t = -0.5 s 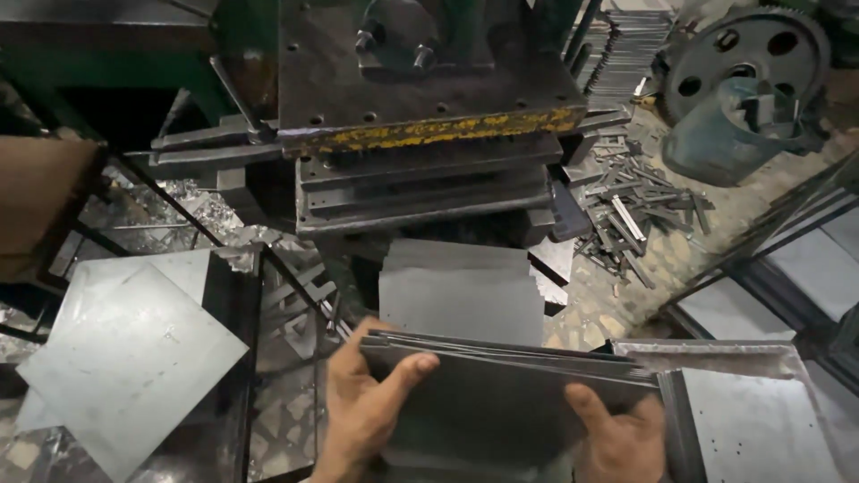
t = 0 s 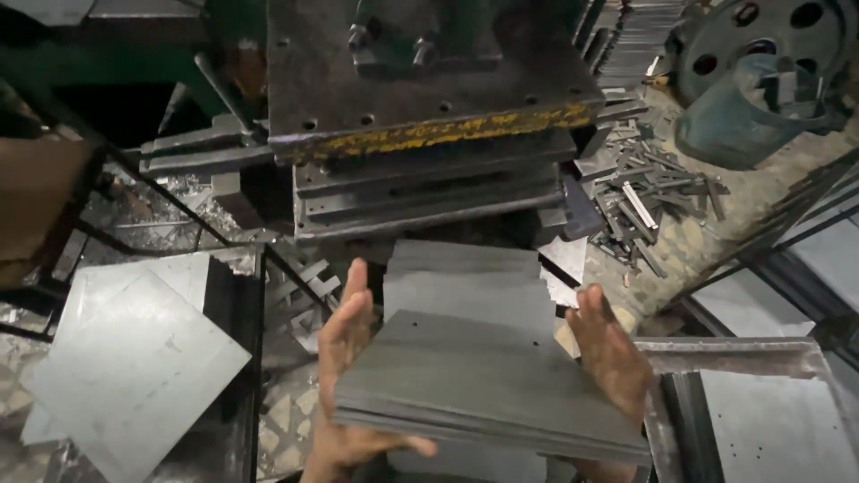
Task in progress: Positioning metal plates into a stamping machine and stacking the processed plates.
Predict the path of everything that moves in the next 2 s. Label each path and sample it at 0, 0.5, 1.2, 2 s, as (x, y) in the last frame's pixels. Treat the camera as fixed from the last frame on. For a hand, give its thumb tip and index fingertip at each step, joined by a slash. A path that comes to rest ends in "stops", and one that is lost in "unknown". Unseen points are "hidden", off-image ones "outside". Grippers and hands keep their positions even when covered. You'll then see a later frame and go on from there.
stack of punched metal plates: (486, 386) (484, 382) (458, 326) (796, 481)
left hand: (436, 451)/(370, 299) (411, 370)/(399, 352) (420, 351)/(406, 328) (737, 455)/(696, 454)
right hand: (604, 332)/(587, 293) (536, 383)/(535, 364) (542, 367)/(546, 352) (855, 447)/outside

